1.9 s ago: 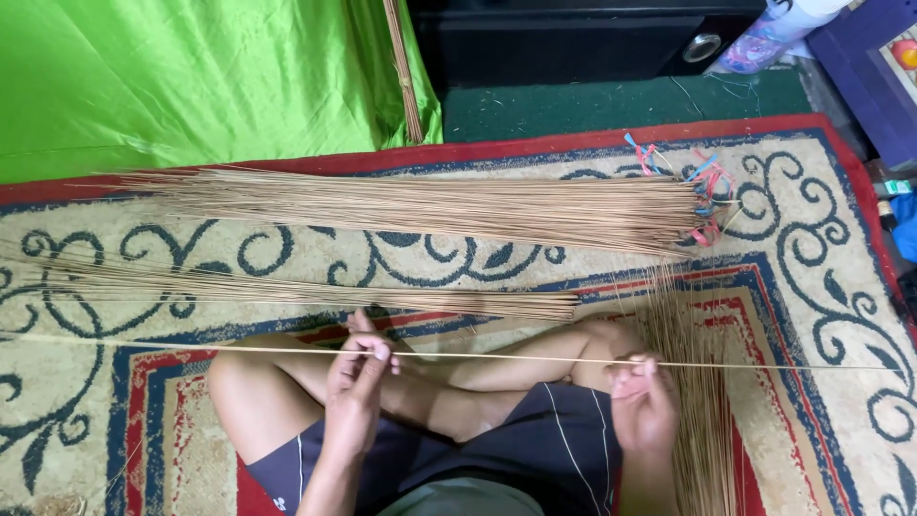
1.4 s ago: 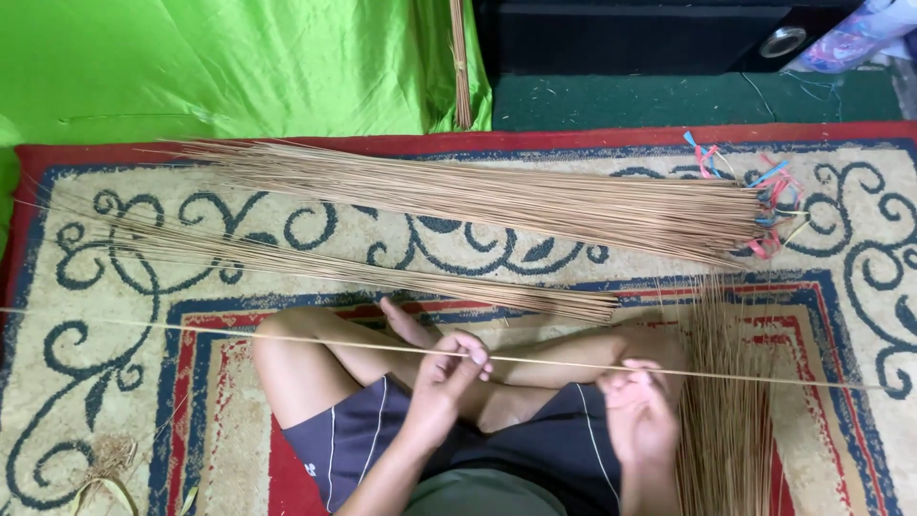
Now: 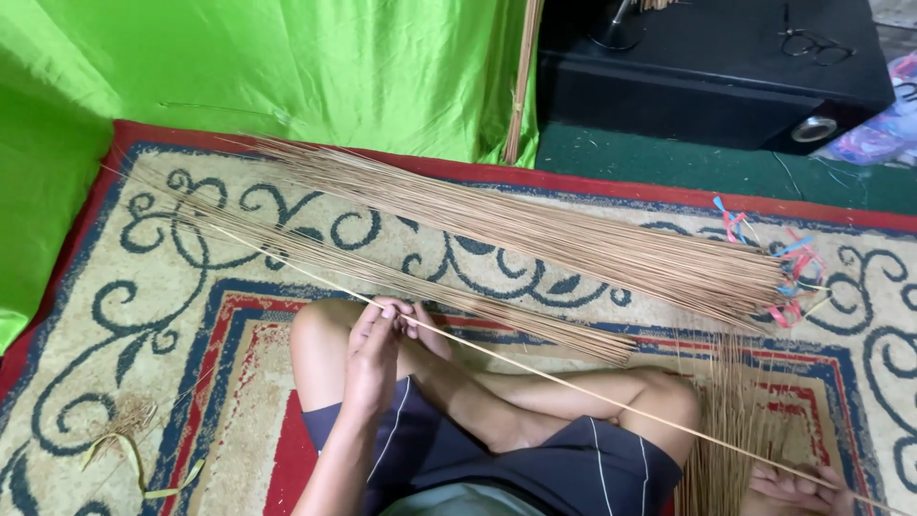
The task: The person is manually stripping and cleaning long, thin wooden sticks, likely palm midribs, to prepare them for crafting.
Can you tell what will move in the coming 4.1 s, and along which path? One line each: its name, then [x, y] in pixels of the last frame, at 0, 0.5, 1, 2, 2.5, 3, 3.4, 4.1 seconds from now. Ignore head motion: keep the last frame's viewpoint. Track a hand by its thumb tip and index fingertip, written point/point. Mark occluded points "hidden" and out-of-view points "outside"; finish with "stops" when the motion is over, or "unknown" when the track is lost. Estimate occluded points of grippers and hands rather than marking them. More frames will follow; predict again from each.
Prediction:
long thin palm midrib stick: [523, 367] [498, 359] [429, 349] [481, 351] [414, 351] [439, 333] [419, 332] [433, 339]
left hand: [386, 310]/[406, 309] [436, 330]/[459, 338] [479, 360]/[490, 368] [423, 330]/[432, 326] [498, 369]/[507, 373] [430, 326]/[439, 326] [467, 342]/[474, 351] [450, 341]/[463, 346]
right hand: [829, 466]/[823, 475] [699, 441]/[683, 424] [709, 444]/[693, 429] [815, 468]/[801, 456] [647, 416]/[645, 412] [744, 454]/[745, 436] [733, 448]/[746, 412] [790, 469]/[781, 462]

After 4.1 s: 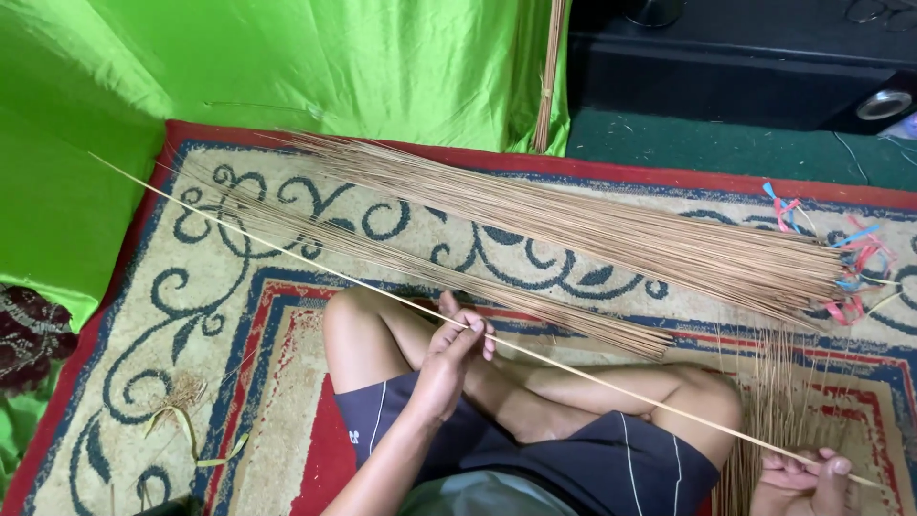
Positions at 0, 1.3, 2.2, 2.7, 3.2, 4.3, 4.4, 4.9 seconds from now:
long thin palm midrib stick: [458, 324] [500, 339] [488, 333] [507, 345] [534, 354] stops
left hand: [475, 324]/[488, 329] [480, 330]/[489, 330] [431, 311]/[442, 310] [504, 346]/[510, 346] [490, 341]/[497, 333] [465, 324]/[477, 329] [474, 327]/[483, 329] [468, 327]/[471, 320]
right hand: [837, 466]/[827, 457] [798, 462]/[791, 443] [810, 448]/[791, 431] [765, 445]/[749, 428] [800, 463]/[790, 440] [789, 462]/[782, 436] [794, 456]/[785, 439] [805, 456]/[801, 432]

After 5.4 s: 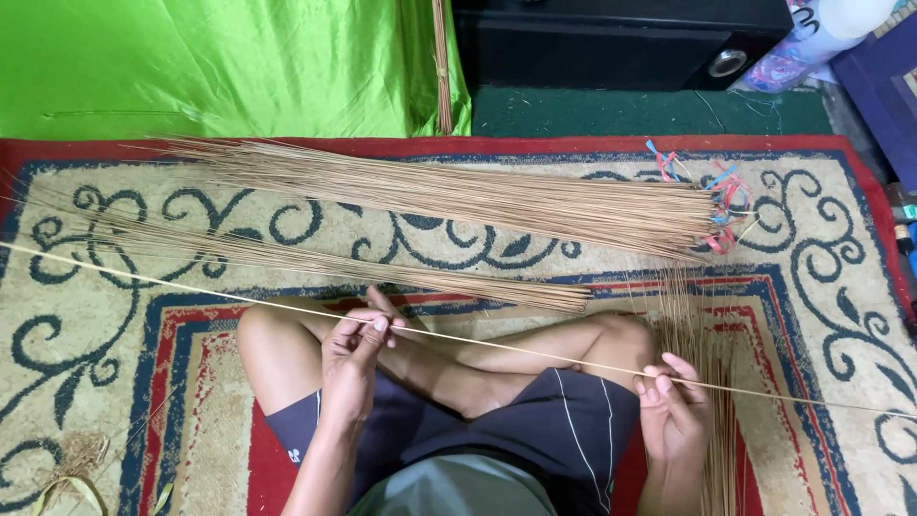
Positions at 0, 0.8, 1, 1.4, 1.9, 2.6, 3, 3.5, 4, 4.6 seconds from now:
long thin palm midrib stick: [451, 337] [446, 346] [447, 352] [450, 358] [452, 348] [442, 345] [506, 349] [535, 351] [529, 360] [428, 340]
left hand: [381, 324]/[387, 316] [380, 319]/[395, 330] [375, 320]/[387, 349] [374, 327]/[371, 359] [369, 325]/[373, 355] [355, 319]/[373, 333] [350, 316]/[364, 315] [383, 316]/[409, 320] [347, 315]/[369, 318] [266, 304]/[285, 311]
right hand: [663, 384]/[670, 354] [688, 383]/[668, 380] [697, 385]/[672, 399] [694, 386]/[680, 419] [693, 382]/[683, 417] [710, 380]/[683, 409] [796, 393]/[770, 388] [679, 369]/[663, 367] [707, 383]/[687, 381] [740, 404]/[723, 407]

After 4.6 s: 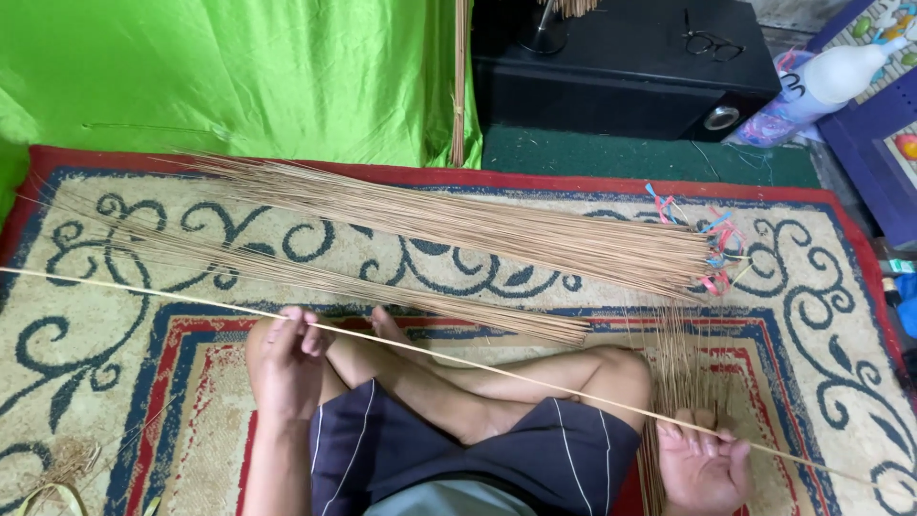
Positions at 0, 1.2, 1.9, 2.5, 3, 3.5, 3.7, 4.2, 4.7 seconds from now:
long thin palm midrib stick: [444, 357] [506, 376] [393, 346] [479, 370] [441, 356] [418, 350] [400, 352] [425, 349] [372, 343]
left hand: [294, 312]/[311, 319] [463, 359]/[477, 368] [450, 354]/[463, 355] [360, 331]/[375, 329] [399, 343]/[410, 344] [403, 345]/[413, 345] [436, 355]/[451, 358] [407, 348]/[412, 340] [443, 362]/[455, 359]
right hand: [742, 441]/[726, 443] [643, 402]/[626, 391] [625, 389]/[609, 380] [831, 465]/[810, 460] [705, 414]/[676, 403] [651, 419]/[652, 405] [639, 409]/[633, 395] [743, 423]/[734, 410] [648, 409]/[626, 401]

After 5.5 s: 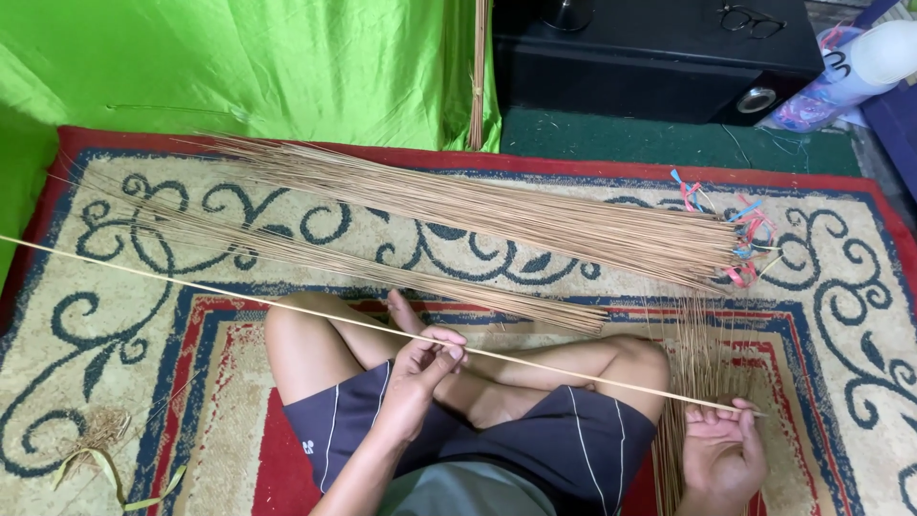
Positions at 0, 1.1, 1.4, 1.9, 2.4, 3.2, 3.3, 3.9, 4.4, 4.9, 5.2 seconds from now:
long thin palm midrib stick: [387, 330] [388, 329] [378, 343] [382, 343] [393, 341] [400, 316] [407, 324] [422, 331] [399, 312] [441, 336] [436, 330]
left hand: [457, 352]/[465, 341] [457, 352]/[465, 339] [485, 372]/[494, 363] [488, 377]/[492, 360] [486, 371]/[487, 369] [449, 346]/[460, 327] [443, 340]/[458, 335] [449, 338]/[465, 336] [464, 333]/[478, 331] [418, 326]/[433, 324] [439, 331]/[451, 329]
right hand: [747, 412]/[740, 401] [780, 424]/[750, 435] [733, 414]/[713, 408] [747, 421]/[734, 412] [715, 423]/[712, 409] [674, 432]/[662, 420] [691, 429]/[684, 418] [705, 402]/[697, 391] [655, 401]/[644, 392] [747, 419]/[728, 449] [703, 409]/[695, 413]

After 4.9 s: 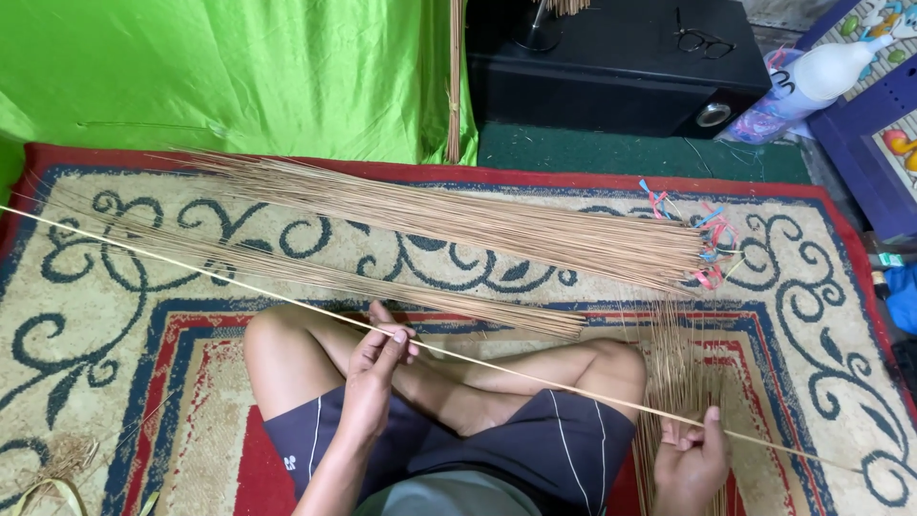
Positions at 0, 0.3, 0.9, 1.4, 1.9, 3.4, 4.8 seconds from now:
long thin palm midrib stick: [423, 345] [417, 340] [440, 355] [459, 359] [453, 356] [476, 360] [431, 353]
left hand: [399, 336]/[415, 334] [420, 340]/[432, 337] [430, 352]/[445, 350] [423, 350]/[438, 350] [416, 347]/[434, 346] [411, 345]/[428, 341] [418, 347]/[431, 349]
right hand: [718, 415]/[701, 445] [677, 407]/[669, 411] [652, 403]/[641, 390] [672, 417]/[669, 390] [669, 415]/[664, 406] [648, 417]/[644, 399] [635, 412]/[626, 397]

